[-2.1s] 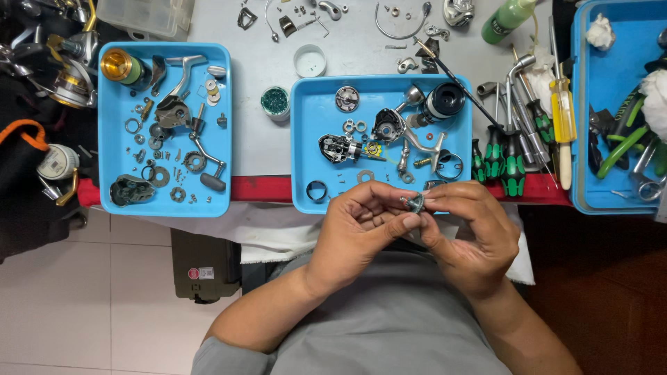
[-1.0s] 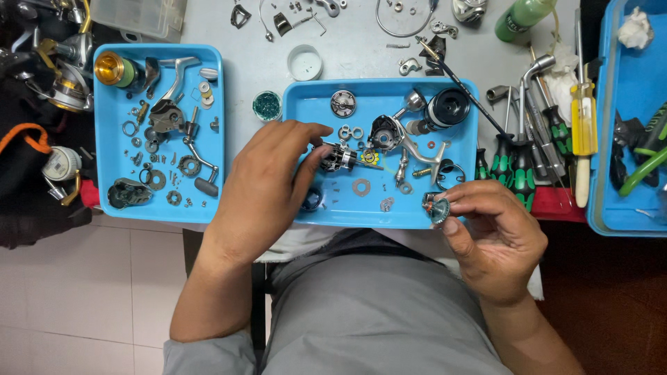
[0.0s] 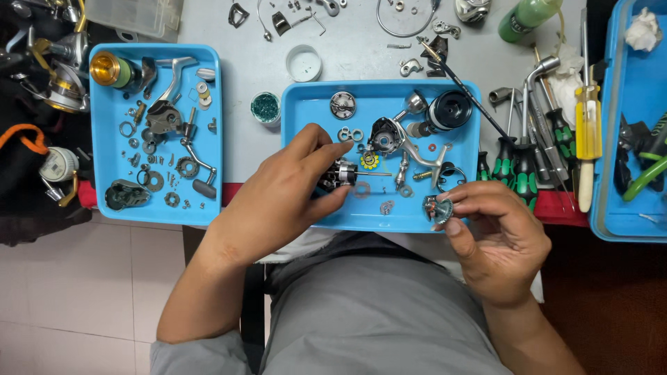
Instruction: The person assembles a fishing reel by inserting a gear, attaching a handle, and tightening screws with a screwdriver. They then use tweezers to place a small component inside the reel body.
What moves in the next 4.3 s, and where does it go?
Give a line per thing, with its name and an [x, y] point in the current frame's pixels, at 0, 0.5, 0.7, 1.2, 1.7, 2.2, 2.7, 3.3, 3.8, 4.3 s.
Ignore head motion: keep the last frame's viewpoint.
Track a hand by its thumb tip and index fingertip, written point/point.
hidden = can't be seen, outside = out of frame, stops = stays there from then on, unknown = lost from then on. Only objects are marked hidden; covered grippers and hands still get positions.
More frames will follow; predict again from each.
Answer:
round metal drive gear: [443, 210] [445, 171] [437, 157] [420, 154] [421, 154] [431, 154] [434, 152] [442, 155] [446, 159] [449, 159]
reel body with main shaft: [337, 174] [379, 208] [390, 209] [388, 216] [391, 218] [394, 219] [392, 216] [394, 219] [396, 223] [399, 225]
left hand: [347, 188]/[352, 145] [403, 229]/[394, 194] [400, 242]/[410, 192] [361, 210]/[401, 190] [365, 220]/[405, 192] [364, 221]/[405, 191] [361, 217]/[404, 190] [362, 222]/[407, 191] [362, 226]/[411, 194] [366, 230]/[413, 197]
right hand: [449, 216]/[457, 210] [453, 176]/[464, 166] [443, 161]/[455, 153] [427, 162]/[435, 150] [427, 161]/[435, 149] [436, 159]/[447, 152] [436, 157]/[446, 152] [444, 159]/[455, 157] [448, 164]/[461, 159] [452, 164]/[467, 157]

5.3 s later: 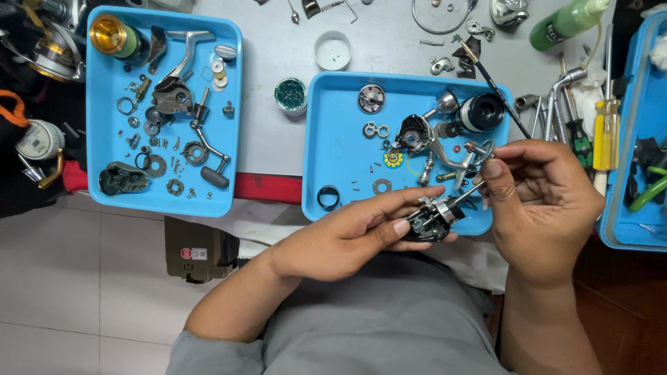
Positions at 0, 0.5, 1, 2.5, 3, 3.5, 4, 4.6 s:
round metal drive gear: [484, 154] [488, 152] [497, 162] [474, 167] stops
reel body with main shaft: [431, 220] [429, 215] [425, 213] [421, 203] stops
left hand: [408, 223]/[448, 192] [411, 225]/[440, 185] [407, 216]/[432, 179] [398, 209]/[427, 171] [410, 224]/[429, 168] [407, 226]/[429, 174] stops
right hand: [488, 158]/[501, 152] [492, 154]/[505, 152] [500, 168]/[514, 166] [481, 171]/[493, 168] [474, 173]/[484, 169] [472, 175]/[480, 168] [477, 175]/[485, 166] [476, 176]/[486, 170]

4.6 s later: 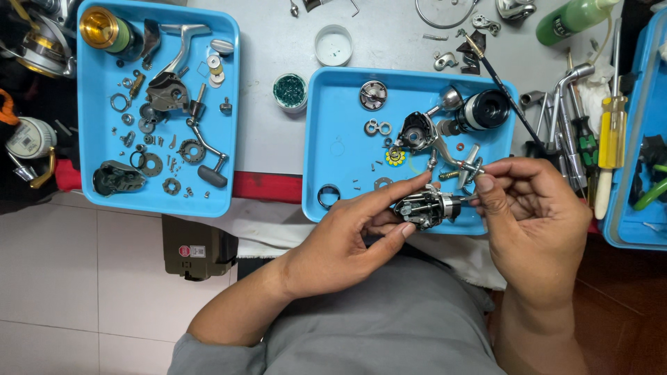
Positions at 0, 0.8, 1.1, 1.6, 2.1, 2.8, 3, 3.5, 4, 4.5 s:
round metal drive gear: [473, 170] [481, 169] [483, 169] [487, 169] [487, 170] [484, 169] [483, 167] [482, 169] [501, 166] [529, 192]
reel body with main shaft: [424, 208] [422, 205] [421, 205] [420, 203] [418, 202] [418, 203] [418, 203] [419, 205] [414, 203] [406, 188]
left hand: [408, 229]/[429, 177] [405, 219]/[425, 174] [403, 218]/[423, 173] [401, 215]/[421, 171] [398, 214]/[416, 169] [397, 214]/[418, 172] [397, 213]/[418, 173] [401, 204]/[421, 177] [397, 199]/[413, 175] [385, 183]/[399, 172]
right hand: [479, 177]/[489, 171] [488, 173]/[499, 171] [488, 173]/[500, 171] [493, 174]/[504, 174] [493, 176]/[506, 174] [489, 174]/[503, 170] [489, 172]/[504, 168] [491, 173]/[503, 171] [508, 170]/[519, 167] [542, 197]/[543, 190]

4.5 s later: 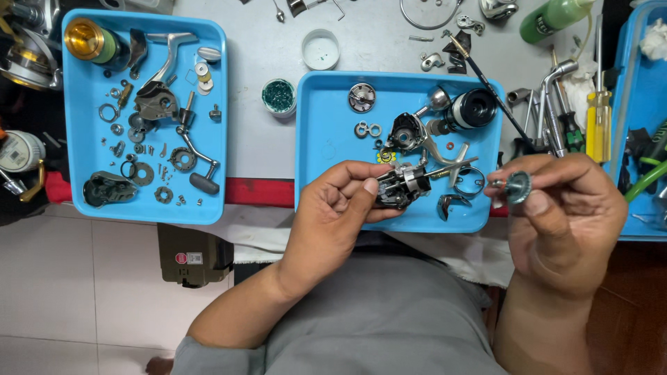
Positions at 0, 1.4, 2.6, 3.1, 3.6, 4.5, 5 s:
round metal drive gear: [517, 187] [422, 196] [411, 193] [408, 187] [371, 163] [371, 169] [374, 172]
reel body with main shaft: [397, 187] [410, 182] [405, 184] [408, 181] [370, 159] [369, 164] [373, 168]
silver reel side housing with foot: [407, 132] [407, 132] [407, 132] [407, 132] [407, 132] [416, 134] [452, 177]
left hand: [375, 183]/[390, 172] [397, 204]/[395, 191] [397, 207]/[392, 198] [391, 194]/[391, 183] [350, 168]/[349, 163] [347, 172]/[350, 164] [348, 175]/[354, 168]
right hand: [529, 192]/[532, 185] [426, 201]/[439, 199] [425, 194]/[433, 195] [436, 196]/[453, 189] [496, 170]/[504, 159] [447, 164]/[447, 149] [509, 189]/[503, 184]

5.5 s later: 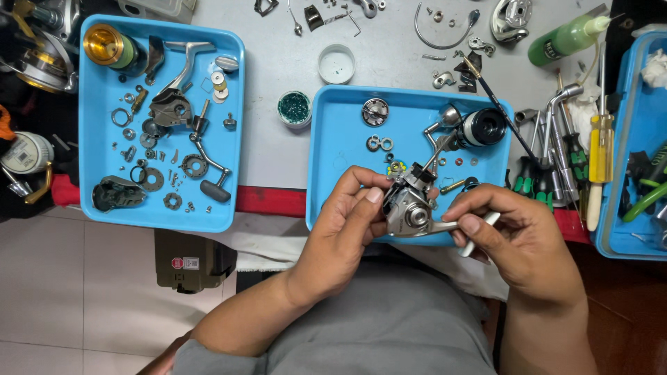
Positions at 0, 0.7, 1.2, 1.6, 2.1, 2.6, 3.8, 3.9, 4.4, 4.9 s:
reel body with main shaft: [406, 196] [409, 199] [405, 198] [354, 168] [423, 222] [420, 231] [389, 205] [393, 203] [392, 203] [418, 218]
silver reel side housing with foot: [412, 214] [411, 205] [406, 204] [353, 175] [422, 228] [423, 241] [382, 214] [384, 210] [383, 208] [412, 224]
brass pinion gear: [452, 186] [452, 186] [452, 186] [452, 186] [452, 186] [452, 186] [460, 217] [471, 230] [468, 226] [445, 226]
left hand: [376, 193]/[389, 190] [412, 223]/[393, 195] [404, 216]/[387, 195] [342, 181]/[336, 166] [416, 238]/[421, 209] [411, 239]/[422, 214] [367, 188]/[391, 189] [372, 191]/[392, 189] [377, 197]/[391, 190] [407, 218]/[416, 206]
right hand: [461, 218]/[450, 219] [459, 216]/[450, 212] [466, 235]/[458, 213] [506, 195]/[499, 174] [432, 245]/[456, 196] [430, 268]/[463, 221] [465, 226]/[475, 217] [475, 234]/[493, 227] [478, 229]/[492, 224] [444, 240]/[462, 232]

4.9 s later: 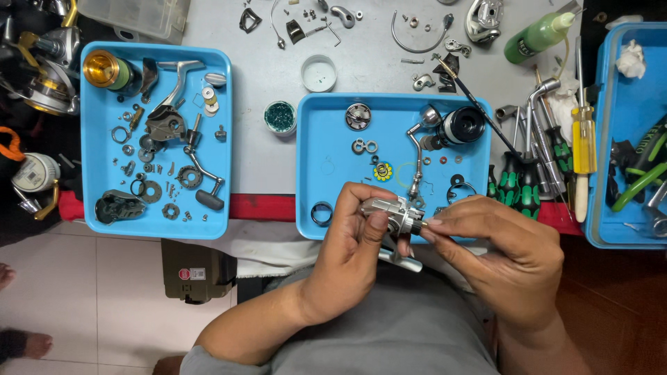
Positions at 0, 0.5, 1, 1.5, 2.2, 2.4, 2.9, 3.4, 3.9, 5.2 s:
reel body with main shaft: [394, 216] [401, 224] [401, 221] [408, 215] [434, 191] [422, 198] [345, 172] [309, 175] [294, 164] [308, 181]
silver reel side housing with foot: [390, 222] [396, 229] [396, 227] [404, 222] [430, 197] [418, 204] [343, 183] [314, 183] [300, 170] [313, 185]
brass pinion gear: [424, 223] hidden hidden hidden hidden hidden [365, 159] [303, 152] [286, 142] [297, 155]
left hand: [382, 215]/[393, 204] [394, 224]/[398, 212] [396, 219]/[397, 212] [405, 211]/[406, 210] [433, 185]/[425, 186] [420, 191]/[412, 193] [338, 176]/[356, 140] [307, 177]/[317, 150] [289, 172]/[303, 140] [302, 190]/[312, 160]
right hand: [423, 235]/[438, 227] [436, 232]/[442, 236] [436, 228]/[437, 231] [447, 226]/[445, 228] [466, 207]/[469, 204] [462, 202]/[461, 206] [475, 195]/[474, 192] [395, 202]/[399, 193] [371, 190]/[375, 182] [369, 185]/[380, 178]

